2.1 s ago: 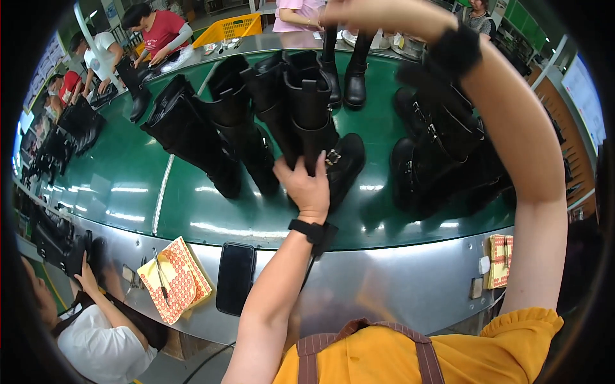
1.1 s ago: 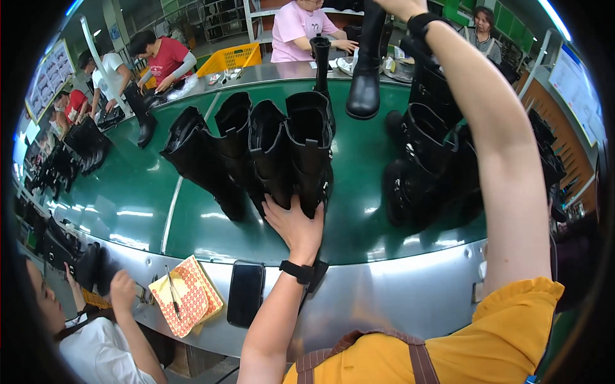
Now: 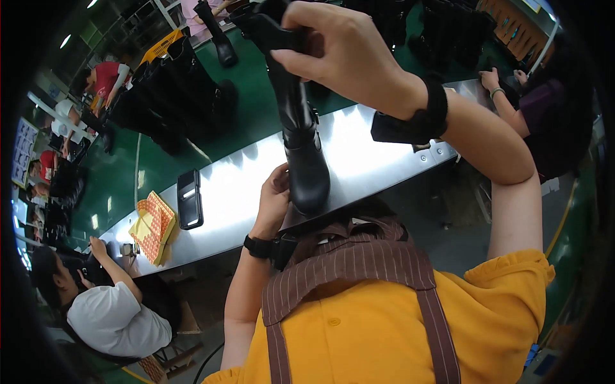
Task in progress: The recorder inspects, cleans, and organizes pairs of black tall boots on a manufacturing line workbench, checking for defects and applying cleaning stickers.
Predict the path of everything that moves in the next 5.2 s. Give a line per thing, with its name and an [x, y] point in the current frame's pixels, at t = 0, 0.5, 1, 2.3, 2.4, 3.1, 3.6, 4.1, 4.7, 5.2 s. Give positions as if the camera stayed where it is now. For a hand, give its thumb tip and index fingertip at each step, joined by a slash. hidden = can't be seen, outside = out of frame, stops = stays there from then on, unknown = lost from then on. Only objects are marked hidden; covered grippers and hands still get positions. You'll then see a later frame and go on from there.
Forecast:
tall black boot with buckles: [296, 120] [315, 106] [316, 100] [329, 76] [329, 69] [334, 77] [320, 79] [326, 84] [319, 101] [322, 92]
small brown cleaning pad: [421, 146] [421, 146] [421, 132] [335, 96] [314, 101] [331, 106] [373, 112] [359, 148] [369, 145] [376, 143]
left hand: [300, 189]/[295, 160] [330, 182]/[294, 141] [318, 171]/[290, 123] [313, 158]/[297, 116] [313, 158]/[300, 115] [309, 157]/[303, 115] [303, 159]/[290, 122] [310, 166]/[295, 128] [309, 171]/[294, 125] [311, 173]/[296, 123]
right hand: [284, 50]/[293, 28] [373, 96]/[385, 58] [416, 131]/[427, 124] [330, 102]/[335, 93] [315, 107]/[320, 99] [329, 108]/[330, 101] [366, 121]/[367, 110] [342, 130]/[320, 112] [331, 138]/[311, 120] [458, 104]/[459, 101]

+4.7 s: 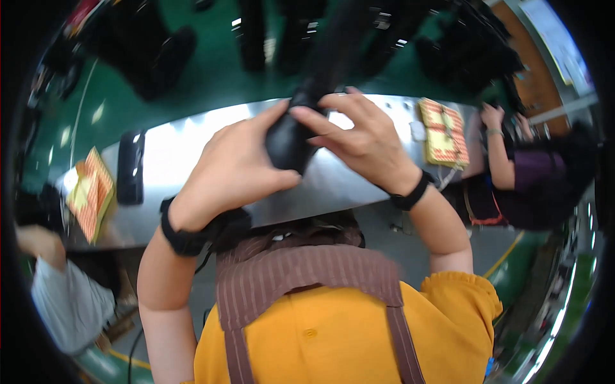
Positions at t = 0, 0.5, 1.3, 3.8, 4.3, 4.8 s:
tall black boot with buckles: [317, 82] [335, 70] [286, 61] hidden hidden [458, 86]
left hand: [285, 178]/[278, 107] [288, 182]/[281, 105] [271, 186]/[237, 103] outside outside unknown
right hand: [321, 137]/[305, 111] [457, 129]/[459, 127] [451, 126]/[453, 127] unknown

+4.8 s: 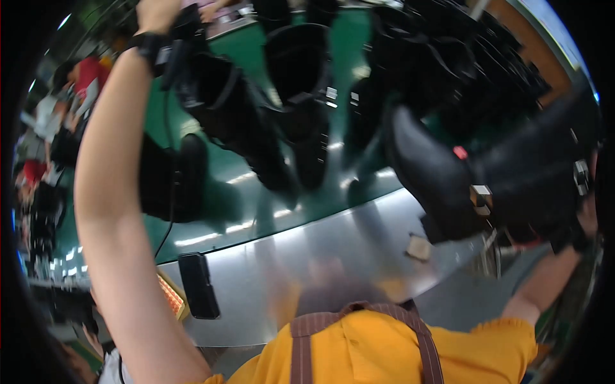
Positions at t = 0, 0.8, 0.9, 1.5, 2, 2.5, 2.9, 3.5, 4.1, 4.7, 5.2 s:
tall black boot with buckles: [500, 182] [431, 342] [410, 344] outside outside outside outside outside outside outside [391, 382]
tall black boot with buckles: [189, 38] [136, 96] stops
small round red sticker: [460, 152] [460, 152] [460, 152] [460, 152] [429, 217] [383, 283] [381, 307] [378, 325] [381, 302] [378, 279] [376, 261]
left hand: outside [331, 335]/[333, 308] [321, 342]/[322, 326] [338, 335]/[335, 315] [343, 336]/[340, 314] [349, 340]/[342, 319] [356, 333]/[351, 301] [363, 335]/[359, 305] [368, 311]/[367, 296] [372, 305]/[371, 292] [370, 293]/[370, 289]
right hand: [589, 151]/[579, 135] [535, 206]/[543, 176] [529, 199]/[533, 177] [402, 300]/[398, 307] [392, 299]/[384, 299] [390, 301]/[386, 293] [389, 304]/[388, 303] [387, 305]/[387, 305] [387, 292]/[392, 288] stops

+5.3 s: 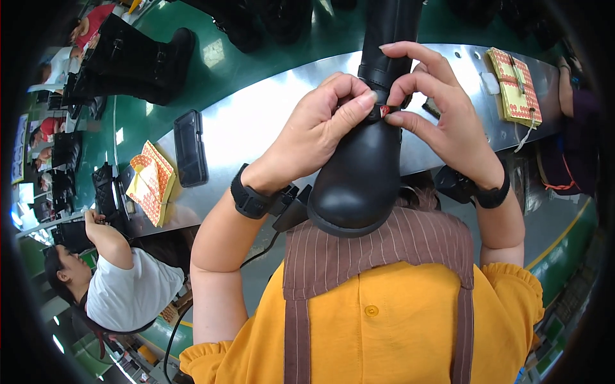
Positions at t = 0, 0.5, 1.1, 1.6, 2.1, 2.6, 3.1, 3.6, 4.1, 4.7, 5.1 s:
tall black boot with buckles: [377, 101] [359, 109] [107, 296] [80, 209] [84, 189] [93, 182] [55, 216] [55, 216] hidden hidden hidden
quilted black boot: [235, 25] [235, 25] [235, 25] [235, 25] [235, 25] [235, 25] [235, 25] [235, 25] [142, 19] [265, 35] [240, 75]
quilted black boot: [283, 20] [283, 20] [283, 20] [283, 20] [283, 20] [283, 20] [283, 20] [283, 20] outside [427, 25] [494, 59]
small round red sticker: [384, 111] [78, 238] [78, 238] [78, 238] [78, 238] [78, 238] hidden hidden hidden hidden hidden
left hand: [371, 102]/[372, 108] [358, 120]/[354, 138] [210, 278]/[210, 196] [115, 220]/[115, 207] [107, 192]/[110, 189] [115, 196]/[115, 198] [97, 192]/[101, 195] [261, 42]/[227, 19] [224, 16]/[212, 25] [385, 164]/[371, 94] [314, 141]/[217, 138]
right hand: [393, 119]/[401, 104] [454, 51]/[398, 32] outside [261, 140]/[252, 115] [329, 134]/[326, 130] [334, 145]/[332, 144] [342, 143]/[340, 142] [439, 114]/[433, 98] [464, 120]/[464, 105] [369, 148]/[384, 97] [455, 102]/[459, 95]

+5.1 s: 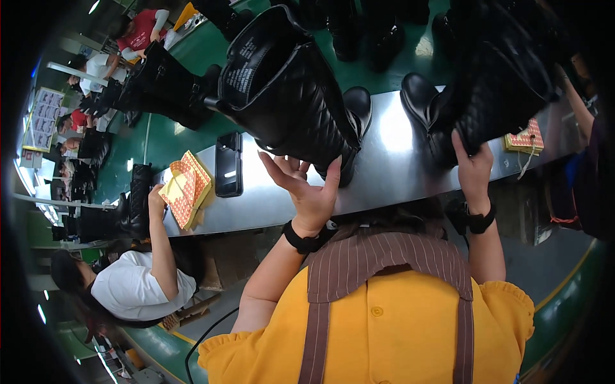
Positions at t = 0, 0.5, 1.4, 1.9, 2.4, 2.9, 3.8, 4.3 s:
quilted black boot: [293, 101] [303, 100] [348, 116] [331, 131] [261, 118] [299, 162] [289, 194] [282, 188]
quilted black boot: [485, 91] [481, 74] stops
left hand: [337, 165]/[261, 151] [353, 174]/[337, 152] [356, 166]/[329, 132] [349, 176]/[324, 141] [344, 199]/[332, 163] [332, 190]/[309, 157] [297, 180]/[270, 152] [278, 184]/[247, 159]
right hand: [456, 134]/[460, 128] [394, 157]/[391, 132] [423, 129]/[408, 107] [359, 166]/[366, 69] [305, 189]/[320, 59] [350, 159]/[405, 93] [407, 114]/[387, 78] [455, 44]/[450, 47]

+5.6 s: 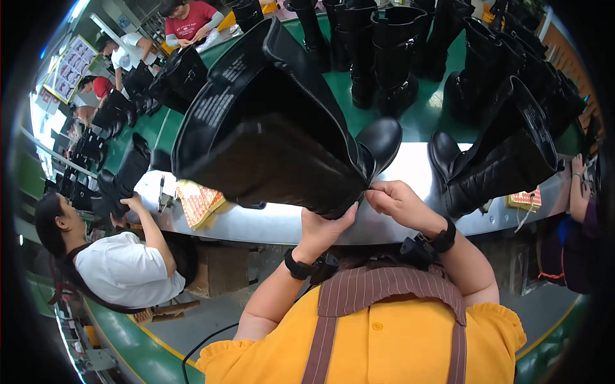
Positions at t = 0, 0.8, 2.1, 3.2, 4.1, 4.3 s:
quilted black boot: [279, 134] [332, 131] [380, 155] [356, 120] [420, 150] [414, 136]
left hand: [355, 207]/[348, 188] [353, 189]/[260, 147] [373, 223]/[363, 197] [374, 201]/[354, 169] [337, 177]/[333, 160] [335, 166]/[351, 156]
right hand: [365, 193]/[372, 208] [358, 196]/[362, 209] [464, 191]/[447, 221] [380, 219]/[401, 161] [406, 167]/[400, 153] [406, 157]/[405, 139]

